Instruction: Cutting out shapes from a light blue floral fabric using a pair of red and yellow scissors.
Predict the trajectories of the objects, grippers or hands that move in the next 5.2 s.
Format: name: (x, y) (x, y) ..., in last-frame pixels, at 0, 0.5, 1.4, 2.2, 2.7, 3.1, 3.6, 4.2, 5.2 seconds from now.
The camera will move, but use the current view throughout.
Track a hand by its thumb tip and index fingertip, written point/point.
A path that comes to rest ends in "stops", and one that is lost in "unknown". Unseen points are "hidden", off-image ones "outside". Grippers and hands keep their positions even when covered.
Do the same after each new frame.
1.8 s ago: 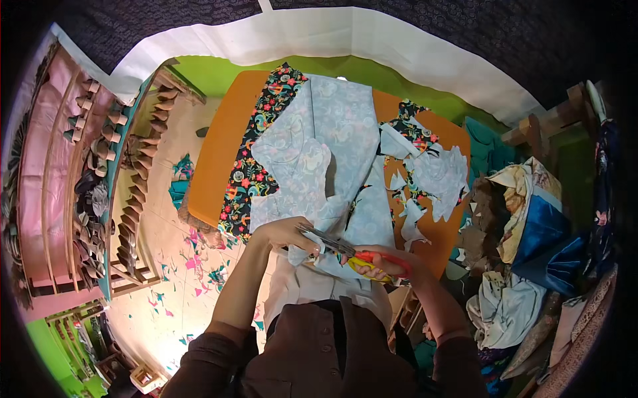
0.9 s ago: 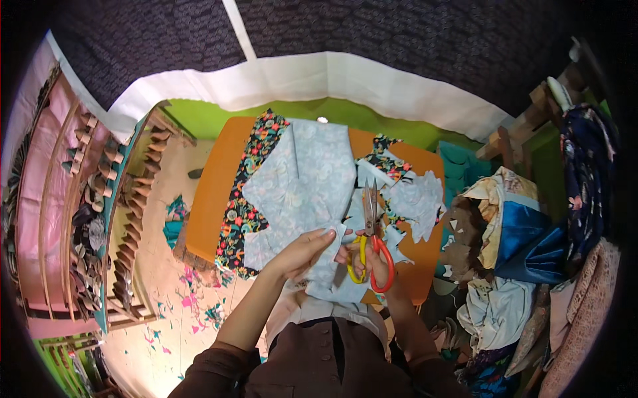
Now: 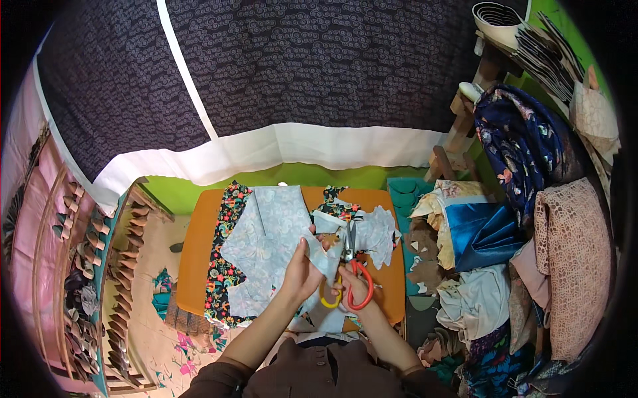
red and yellow scissors: (349, 265) (365, 226) (348, 235) (362, 264) (359, 283) (354, 283) (361, 282) (367, 283) (371, 278)
small light blue fabric piece: (324, 256) (335, 247) (337, 274) (306, 206) (318, 217) (319, 217) (320, 214) (337, 217) (345, 210)
left hand: (303, 238)/(314, 227) (295, 263)/(307, 256) (336, 281)/(342, 281) (329, 225)/(322, 204) (339, 238)/(332, 211) (335, 238)/(324, 206) (332, 233)/(320, 200) (351, 237)/(343, 205) (355, 237)/(347, 201)
right hand: (341, 268)/(345, 270) (353, 242)/(352, 223) (341, 249)/(336, 242) (367, 254)/(349, 256) (352, 312)/(346, 262) (353, 314)/(338, 267) (355, 294)/(344, 275) (366, 314)/(351, 273) (374, 297)/(360, 282)

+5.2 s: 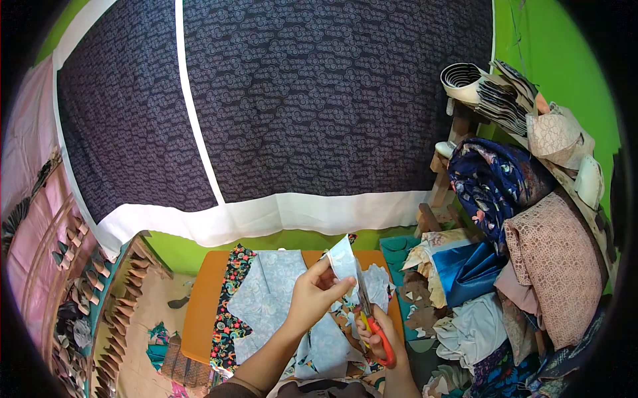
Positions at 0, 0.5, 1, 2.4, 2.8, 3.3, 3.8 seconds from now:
red and yellow scissors: (368, 314) (366, 313) (365, 313) (363, 299) (358, 316) (355, 315) (352, 314)
small light blue fabric piece: (342, 261) (342, 261) (343, 261) (325, 276) (324, 273) (317, 273) (308, 270)
left hand: (351, 280)/(343, 254) (351, 284)/(344, 255) (352, 287)/(347, 261) (341, 287)/(334, 279) (343, 284)/(334, 272) (338, 283)/(327, 271) (329, 276)/(321, 270)
right hand: (371, 327)/(359, 322) (369, 324)/(357, 318) (365, 314)/(355, 314) (348, 311)/(352, 294) (355, 334)/(347, 307) (357, 330)/(344, 311) (352, 323)/(342, 318)

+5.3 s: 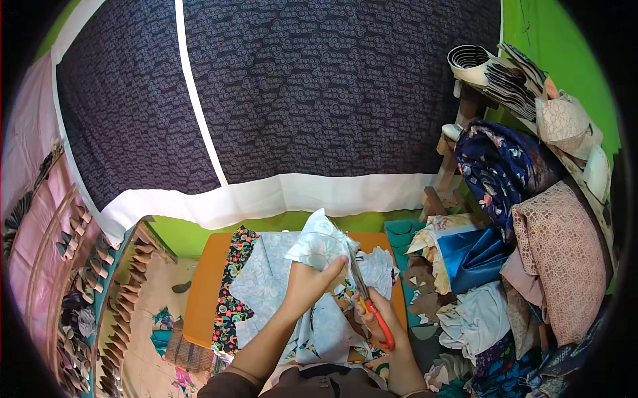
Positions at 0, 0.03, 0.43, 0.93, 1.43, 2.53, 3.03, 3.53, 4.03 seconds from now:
small light blue fabric piece: (321, 245) (321, 245) (321, 246) (323, 249) (324, 249) (328, 254) (324, 253) (326, 256) (325, 259)
left hand: (343, 258)/(335, 248) (344, 259)/(336, 248) (346, 262)/(335, 246) (345, 267)/(335, 246) (344, 264)/(335, 249) (342, 279)/(332, 253) (335, 269)/(326, 252) (336, 271)/(318, 236) (338, 275)/(314, 232)
right hand: (363, 313)/(356, 298) (364, 313)/(355, 298) (364, 312)/(356, 299) (373, 311)/(356, 303) (378, 309)/(354, 303) (377, 318)/(355, 305) (364, 319)/(354, 305) (367, 307)/(354, 305) (368, 310)/(351, 307)

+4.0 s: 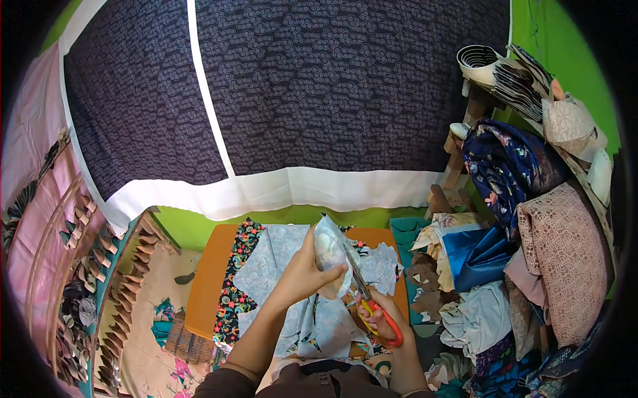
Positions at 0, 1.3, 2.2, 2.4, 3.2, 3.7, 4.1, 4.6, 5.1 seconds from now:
red and yellow scissors: (368, 298) (369, 295) (366, 296) (367, 297) (366, 296) (366, 297) (367, 298) (365, 299) (364, 276)
small light blue fabric piece: (333, 251) (336, 255) (339, 264) (340, 267) (343, 272) (347, 271) (340, 281) (336, 283) (339, 271)
left hand: (344, 267)/(322, 223) (343, 259)/(309, 215) (339, 261)/(310, 220) (342, 264)/(313, 219) (345, 265)/(315, 222) (348, 263)/(315, 223) (344, 267)/(315, 224) (339, 270)/(310, 225) (338, 257)/(316, 231)
right hand: (373, 303)/(356, 300) (368, 303)/(358, 297) (360, 308)/(355, 295) (360, 306)/(357, 295) (369, 304)/(357, 297) (363, 303)/(356, 298) (370, 313)/(357, 300) (364, 306)/(357, 303) (346, 290)/(353, 274)

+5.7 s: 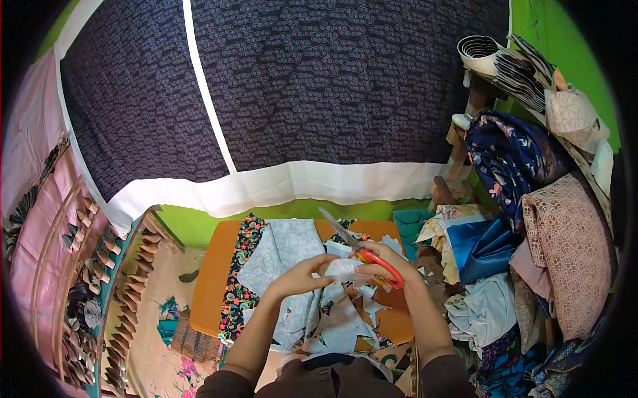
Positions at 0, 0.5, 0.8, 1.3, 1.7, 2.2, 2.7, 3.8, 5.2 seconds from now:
red and yellow scissors: (361, 252) (358, 256) (367, 263) (357, 284) (349, 296) stops
small light blue fabric piece: (343, 270) (343, 276) (336, 259) (321, 268) (319, 255) (321, 257) (321, 255) (319, 256) (315, 254)
left hand: (335, 279)/(339, 263) (341, 278)/(341, 285) (320, 256)/(329, 259) (320, 256)/(316, 261) (326, 256)/(321, 257) (333, 265)/(328, 260) (333, 265)/(327, 258) (332, 266)/(325, 257) (327, 262)/(320, 253)
right hand: (358, 269)/(357, 255) (352, 268)/(357, 251) (356, 270)/(365, 261) (351, 289)/(352, 288) (345, 301)/(339, 295) (338, 303)/(337, 293) (339, 304)/(338, 294) (344, 305)/(336, 298) (355, 301)/(336, 299)

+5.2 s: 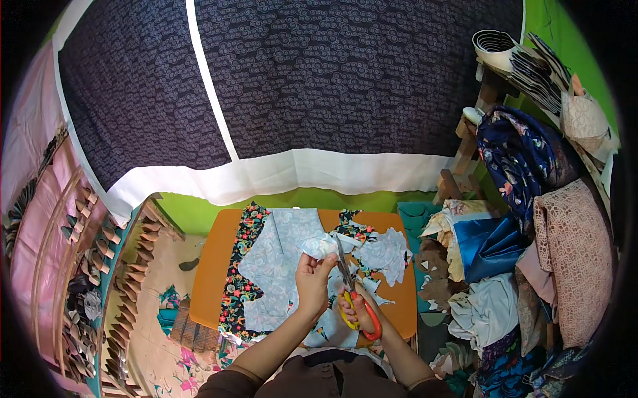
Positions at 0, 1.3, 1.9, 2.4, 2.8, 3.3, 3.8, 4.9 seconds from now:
small light blue fabric piece: (319, 248) (312, 251) (316, 254) (321, 260) (323, 265) (325, 269) (333, 271) (337, 271)
left hand: (332, 256)/(325, 247) (330, 263)/(323, 253) (331, 267)/(322, 257) (331, 273)/(317, 247) (332, 278)/(317, 249) (335, 285)/(319, 248) (343, 287)/(326, 247) (342, 272)/(323, 241)
right hand: (360, 298)/(340, 295) (358, 298)/(342, 301) (360, 298)/(343, 301) (355, 312)/(346, 303) (357, 311)/(345, 306) (356, 311)/(345, 305) (360, 307)/(350, 305) (357, 304)/(350, 298)

